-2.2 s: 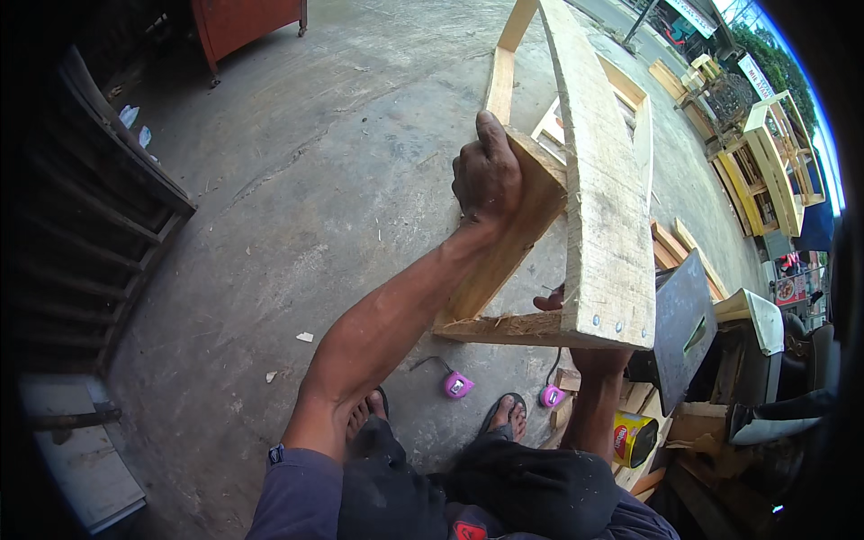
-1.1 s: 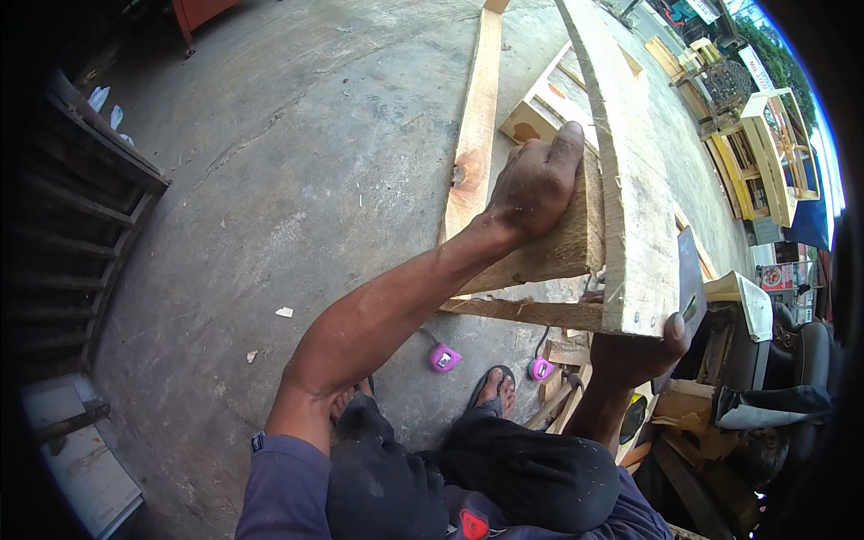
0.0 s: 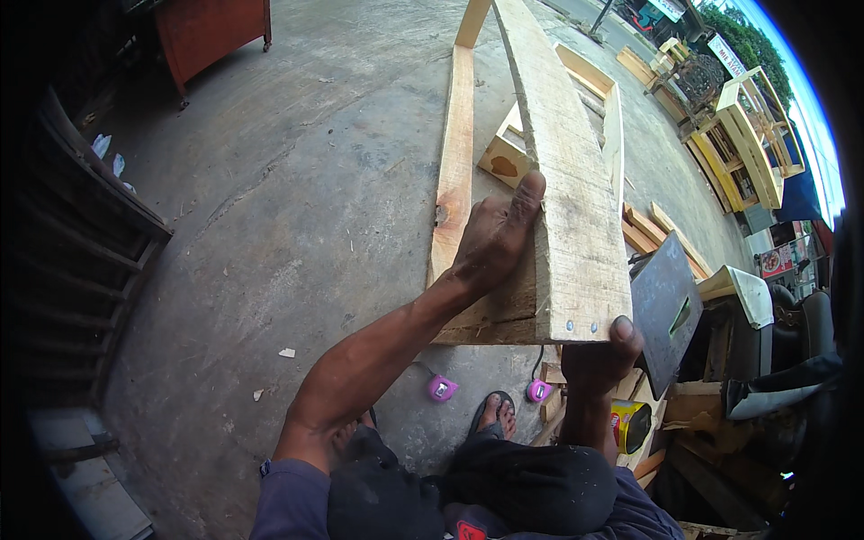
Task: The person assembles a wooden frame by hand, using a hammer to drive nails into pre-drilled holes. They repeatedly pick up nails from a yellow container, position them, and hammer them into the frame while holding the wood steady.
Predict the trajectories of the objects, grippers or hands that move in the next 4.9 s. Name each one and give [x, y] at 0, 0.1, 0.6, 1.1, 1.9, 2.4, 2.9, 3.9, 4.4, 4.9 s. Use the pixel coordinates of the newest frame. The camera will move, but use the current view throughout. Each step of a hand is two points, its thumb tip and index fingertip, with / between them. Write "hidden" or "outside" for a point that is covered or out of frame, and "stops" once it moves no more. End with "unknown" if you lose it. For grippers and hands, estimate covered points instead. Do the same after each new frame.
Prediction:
long rectangular wooden frame: [567, 175] [568, 176] [568, 170] [570, 173] [561, 185] [559, 177] [494, 127] [544, 167] [558, 152] [556, 139]
short wooden cross plank: [499, 300] [500, 299] [500, 301] [500, 300] [490, 311] [475, 302] [463, 296] [480, 300] [492, 303] [499, 306]
left hand: [527, 178]/[529, 233] [527, 178]/[531, 234] [528, 176]/[532, 236] [527, 177]/[531, 235] [518, 190]/[523, 224] [496, 182]/[511, 188] [418, 141]/[439, 148] [508, 197]/[513, 208] [535, 193]/[534, 227] [543, 197]/[543, 234]
right hand: [621, 324]/[587, 265] [622, 324]/[587, 266] [623, 319]/[590, 265] [622, 319]/[590, 264] [607, 328]/[574, 267] [595, 338]/[562, 263] [620, 424]/[622, 419] [619, 431]/[623, 432] [656, 317]/[660, 291] [582, 211]/[586, 199]

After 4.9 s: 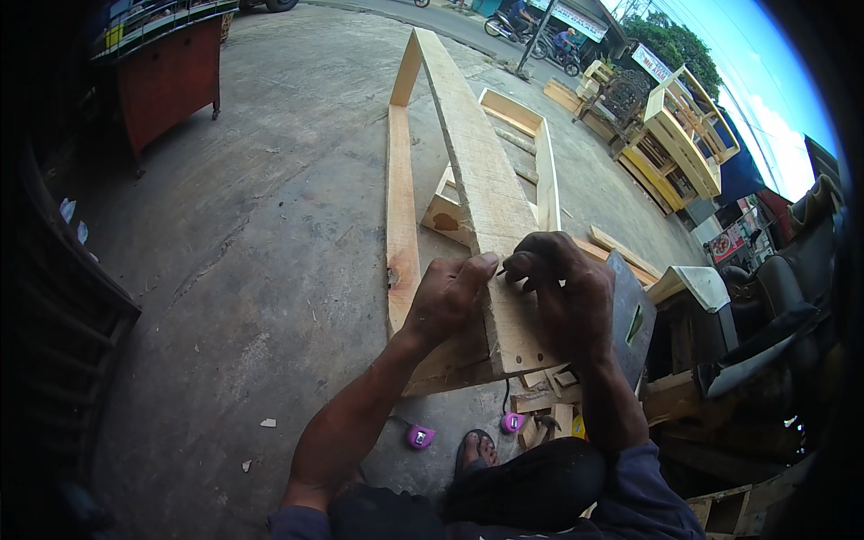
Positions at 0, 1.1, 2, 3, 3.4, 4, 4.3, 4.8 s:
claw hammer with wooden handle: hidden hidden [639, 263] [622, 234] [638, 229] [635, 236] [666, 225] [597, 276]
steel nail: [502, 271] [457, 248] [461, 259] [478, 265] [481, 270] [484, 274] stops
left hand: [483, 255]/[488, 285] [473, 235]/[486, 242] [468, 243]/[485, 253] [474, 240]/[489, 258] [478, 241]/[497, 260] stops
right hand: [516, 264]/[518, 253] [577, 363]/[584, 347] [636, 343]/[634, 302] [637, 325]/[639, 268] [664, 312]/[667, 255] [646, 329]/[655, 277] [669, 320]/[673, 270] [634, 342]/[646, 290]

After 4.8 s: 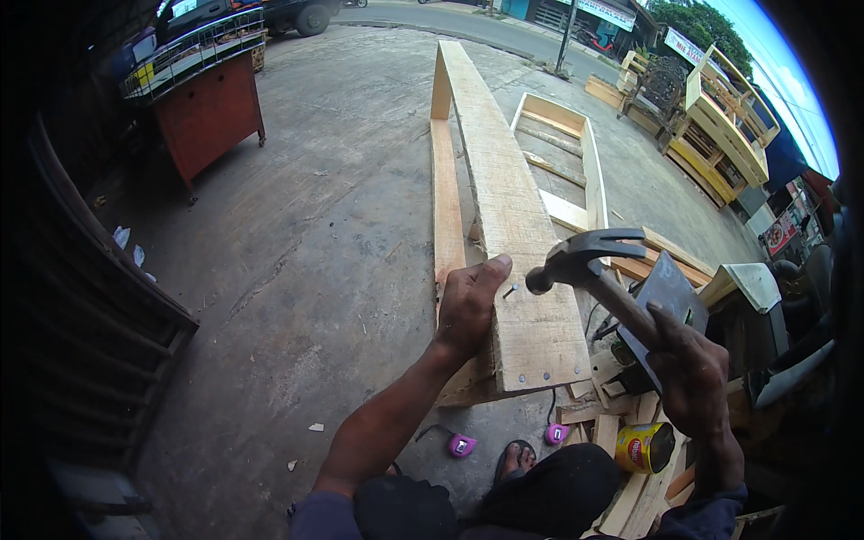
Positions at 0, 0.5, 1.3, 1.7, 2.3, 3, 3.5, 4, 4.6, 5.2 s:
long rectangular wooden frame: [506, 209] [507, 204] [508, 197] [516, 204] [507, 215] [487, 225] [487, 218] [522, 222] stops
short wooden cross plank: [473, 369] [476, 367] [485, 367] [491, 364] [477, 364] [497, 363] hidden hidden [492, 353] [492, 353]
claw hammer with wooden handle: [607, 290] [588, 294] [595, 296] [742, 214] [623, 354] [570, 451] stops
steel nail: [509, 292] [512, 292] [514, 292] [517, 291] [501, 290] [454, 284] [454, 296] [521, 290] stops
steel nail: hidden hidden hidden hidden hidden hidden hidden hidden [492, 429] [511, 424]
left hand: [502, 255]/[523, 276] [506, 255]/[526, 283] [486, 246]/[517, 277] [472, 251]/[500, 264] [471, 327]/[481, 276] [460, 423]/[448, 368] [457, 403]/[460, 378] [485, 440]/[473, 401] [447, 405]/[496, 409] [511, 423]/[516, 398]
right hand: [659, 356]/[672, 300] [650, 354]/[655, 299] [652, 349]/[650, 297] [669, 340]/[681, 280] [614, 396]/[615, 379] [635, 448]/[635, 451] [640, 456]/[644, 457] [635, 431]/[637, 426] [500, 441]/[498, 425] [525, 442]/[527, 401]

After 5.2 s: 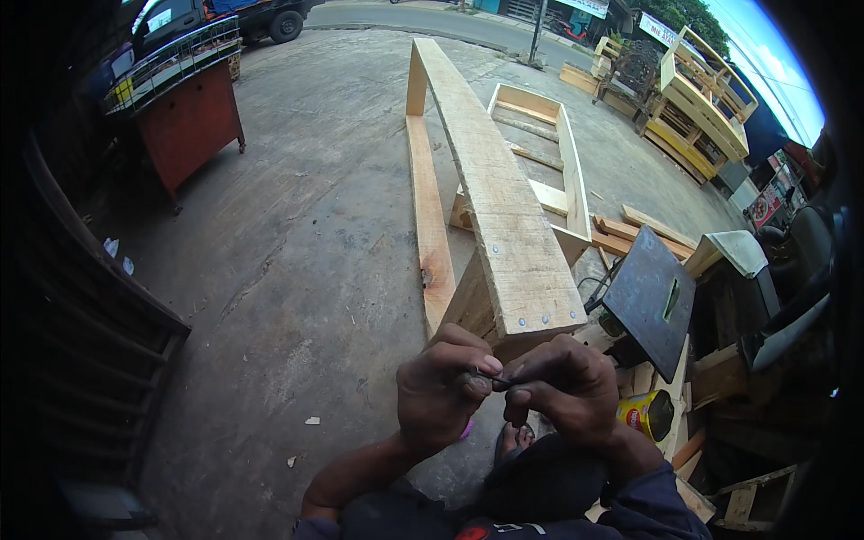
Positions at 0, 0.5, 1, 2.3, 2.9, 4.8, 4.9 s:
short wooden cross plank: [468, 304] [468, 304] [468, 304] [466, 323] [477, 329] [474, 339] [474, 338]
claw hammer with wooden handle: [568, 424] [568, 424] [621, 350] [596, 311] [759, 197] [657, 252] [565, 300]
steel nail: [494, 250] hidden hidden [503, 250] [509, 264] [499, 267] [500, 266]
steel nail: [497, 379] [503, 250] [504, 260] [528, 272] [537, 286] [512, 303] [512, 303]
left hand: [496, 374]/[498, 349] [503, 265]/[503, 255] [496, 275]/[497, 259] [505, 209]/[516, 233] [502, 227]/[516, 243] [496, 234]/[510, 255] [495, 231]/[509, 253]
right hand: [515, 400]/[512, 358] [559, 445]/[578, 439] [617, 395]/[620, 376] [644, 377]/[637, 323] [709, 333]/[716, 269] [650, 342]/[657, 285] [645, 345]/[649, 292]

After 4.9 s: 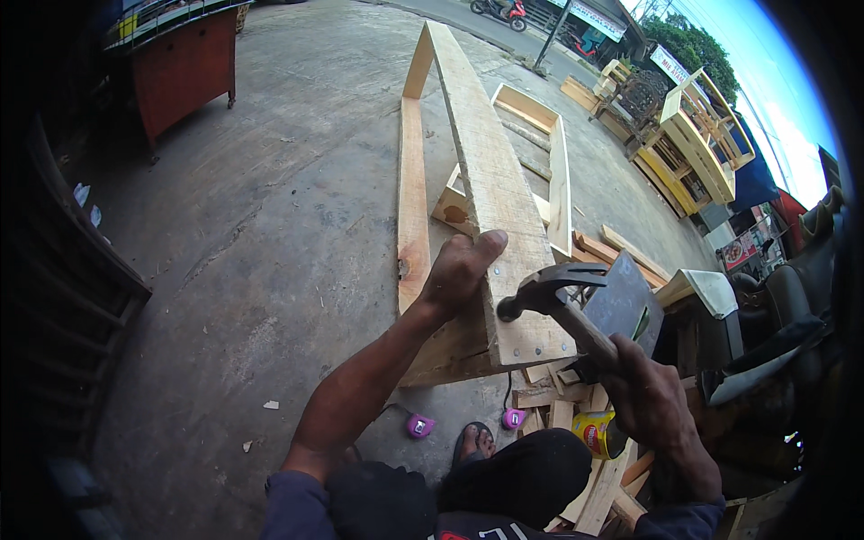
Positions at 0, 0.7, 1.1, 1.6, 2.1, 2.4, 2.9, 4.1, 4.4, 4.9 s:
long rectangular wooden frame: [499, 196] [537, 208] [537, 208] [537, 208] [537, 208] [537, 208] [537, 208] [499, 189] stops
short wooden cross plank: [456, 337] [473, 371] [473, 371] [473, 371] [473, 371] [473, 371] [473, 371] [456, 335] stops
claw hammer with wooden handle: [572, 320] [584, 260] [644, 256] [617, 254] [654, 297] [640, 316] [614, 323] [776, 369] [767, 355] [740, 290]
steel nail: hidden hidden [541, 327] [539, 280] [536, 291] [525, 303] [522, 303] [515, 312] [513, 315] [506, 317]
left hand: [500, 234]/[506, 257] [526, 383]/[552, 291] [533, 328]/[528, 275] [545, 306]/[539, 281] [532, 307]/[532, 290] [516, 311]/[524, 302] [512, 309]/[518, 291] [519, 227]/[517, 226] stops
right hand: [632, 371]/[643, 322] [540, 391]/[539, 365] [539, 369]/[535, 355] [561, 366]/[564, 348] [651, 379]/[676, 320] [648, 400]/[672, 340] [634, 393]/[653, 339] [686, 385]/[704, 343] [672, 382]/[686, 344] [647, 375]/[669, 330]

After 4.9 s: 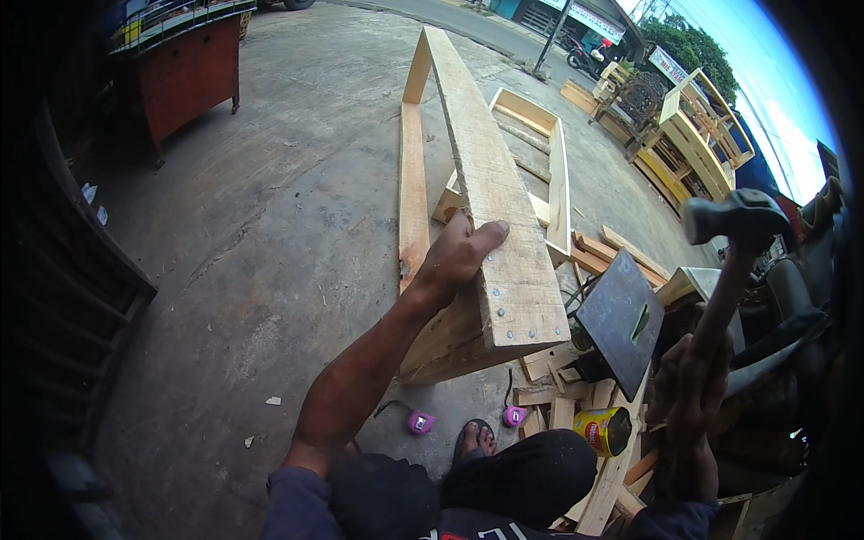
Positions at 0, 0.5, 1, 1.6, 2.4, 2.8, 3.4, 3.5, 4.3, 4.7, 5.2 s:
long rectangular wooden frame: [493, 189] [487, 186] [363, 226] [357, 225] [473, 197] [431, 183] [343, 178] [348, 182] [376, 182] [368, 186] [345, 186]
short wooden cross plank: [452, 328] [440, 334] [355, 347] [342, 355] [403, 351] [413, 304] [340, 305] [346, 306] [353, 312] [348, 318] [335, 321]
claw hammer with wooden handle: [732, 277] [604, 348] [537, 421] [550, 428] [550, 428] [550, 428] [550, 428] [550, 428] hidden hidden hidden
yellow nail can: [602, 431] [602, 431] [602, 431] [602, 431] [602, 431] [602, 431] [600, 430] [600, 433] [488, 333] [459, 335] [459, 335]
left hand: [506, 222]/[505, 221] [490, 217]/[495, 214] [260, 241]/[272, 262] [218, 277]/[231, 289] [342, 318]/[334, 306] [351, 295]/[350, 255] [231, 291]/[259, 246] [238, 293]/[264, 248] [251, 295]/[266, 251] [251, 309]/[264, 257] [235, 284]/[236, 242]
right hand: [641, 365]/[661, 319] [605, 389]/[614, 361] [514, 418]/[522, 407] [468, 337]/[440, 338] [533, 303]/[519, 277] [425, 369]/[441, 265] [597, 423]/[613, 417] [590, 431]/[603, 426] [475, 367]/[471, 353] [464, 326]/[465, 328] [474, 328]/[475, 329]

